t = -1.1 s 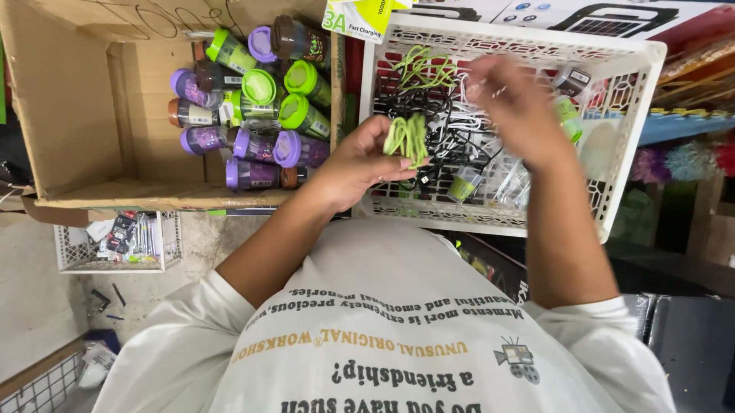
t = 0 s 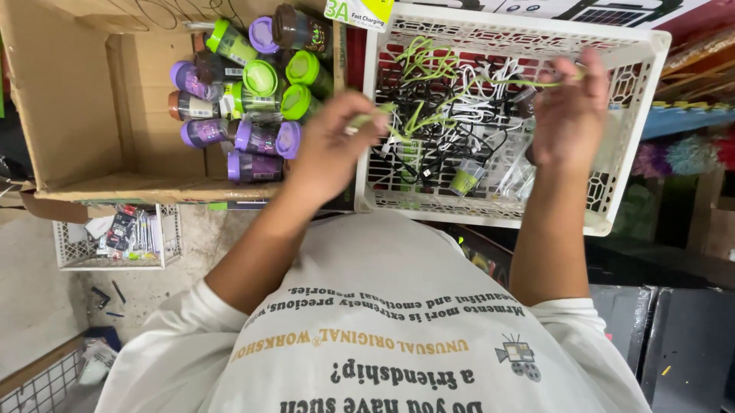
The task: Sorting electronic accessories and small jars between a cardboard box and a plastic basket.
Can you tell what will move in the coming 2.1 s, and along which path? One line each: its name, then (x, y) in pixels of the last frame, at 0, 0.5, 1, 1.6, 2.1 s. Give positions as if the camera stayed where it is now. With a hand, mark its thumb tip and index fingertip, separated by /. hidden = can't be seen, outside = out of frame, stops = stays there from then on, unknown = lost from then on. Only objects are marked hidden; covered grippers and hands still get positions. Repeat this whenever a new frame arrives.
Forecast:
small jar with purple lid: (204, 133) (204, 133) hidden hidden (150, 111)
left hand: (384, 126)/(378, 123) (389, 190)/(385, 175) (217, 117)/(221, 105) (134, 114)/(143, 96) (169, 144)/(126, 89)
right hand: (570, 75)/(585, 46) (477, 96)/(495, 67) (356, 74)/(348, 61) (194, 143)/(189, 138) (165, 136)/(167, 105)

